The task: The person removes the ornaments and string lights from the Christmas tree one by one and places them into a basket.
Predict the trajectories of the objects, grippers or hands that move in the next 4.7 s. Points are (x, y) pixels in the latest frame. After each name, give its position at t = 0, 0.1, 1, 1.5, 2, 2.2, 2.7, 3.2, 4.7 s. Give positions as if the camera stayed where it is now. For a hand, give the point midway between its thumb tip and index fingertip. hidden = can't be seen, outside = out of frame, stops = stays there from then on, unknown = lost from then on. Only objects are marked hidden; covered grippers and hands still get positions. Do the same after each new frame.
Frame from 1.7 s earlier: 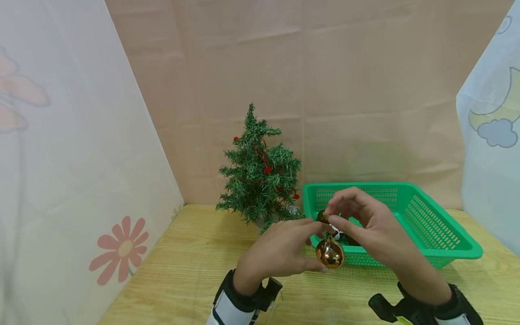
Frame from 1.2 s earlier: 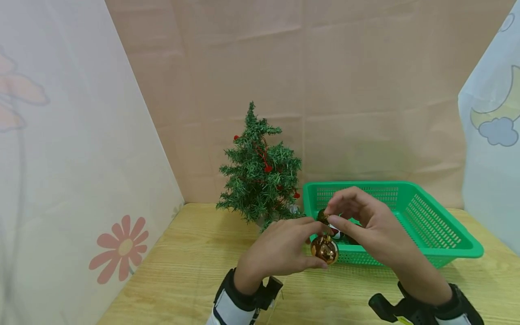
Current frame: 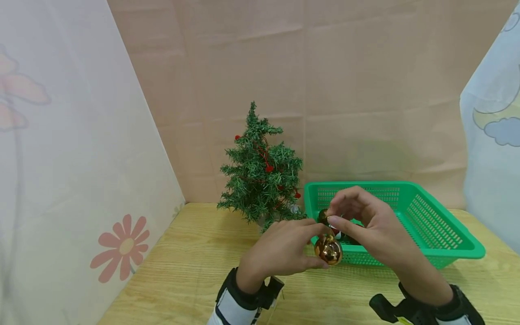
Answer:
shiny gold ball ornament: (329, 251) (328, 251) (330, 241) (330, 238) (330, 234) (329, 234) (331, 231) (331, 232) (325, 236)
left hand: (336, 255) (335, 254) (309, 226) (235, 186) (205, 201) (218, 208) (253, 212) (266, 215) (266, 219)
right hand: (337, 216) (337, 216) (341, 207) (338, 206) (338, 205) (339, 204) (341, 200) (337, 203) (324, 228)

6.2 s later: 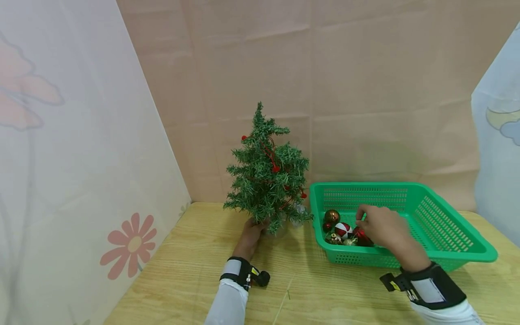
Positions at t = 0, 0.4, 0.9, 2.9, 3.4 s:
right hand: (362, 226) (360, 223) (330, 217) (339, 200) unknown

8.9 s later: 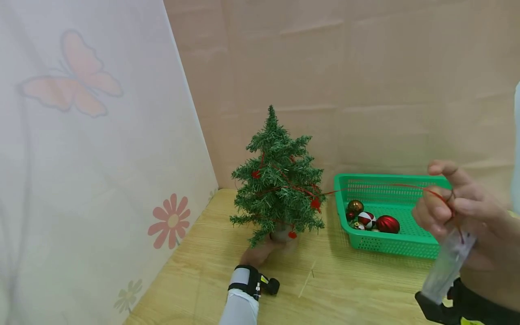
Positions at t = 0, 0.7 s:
right hand: (449, 188) (399, 199)

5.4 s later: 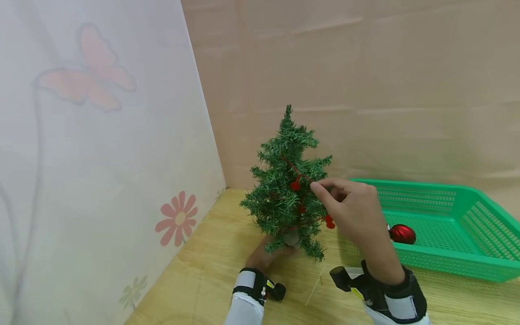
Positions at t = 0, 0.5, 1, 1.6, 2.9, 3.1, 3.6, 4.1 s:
right hand: (318, 189) (319, 187) (319, 187) (323, 187) (323, 187) (323, 189) (312, 204) (312, 192)

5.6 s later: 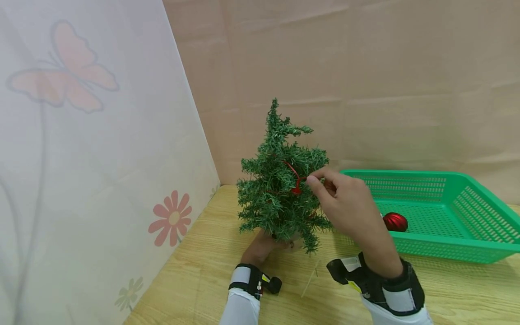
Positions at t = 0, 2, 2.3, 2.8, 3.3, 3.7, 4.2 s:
red string lights with clear battery box: (297, 188) (303, 176) (298, 177) (300, 180) (297, 200) (290, 206) (289, 206)
left hand: (292, 233) (279, 236) (280, 235) (292, 238) (288, 240) stops
right hand: (311, 183) (321, 171) (317, 174) (317, 173) (299, 189) (298, 201) (295, 202)

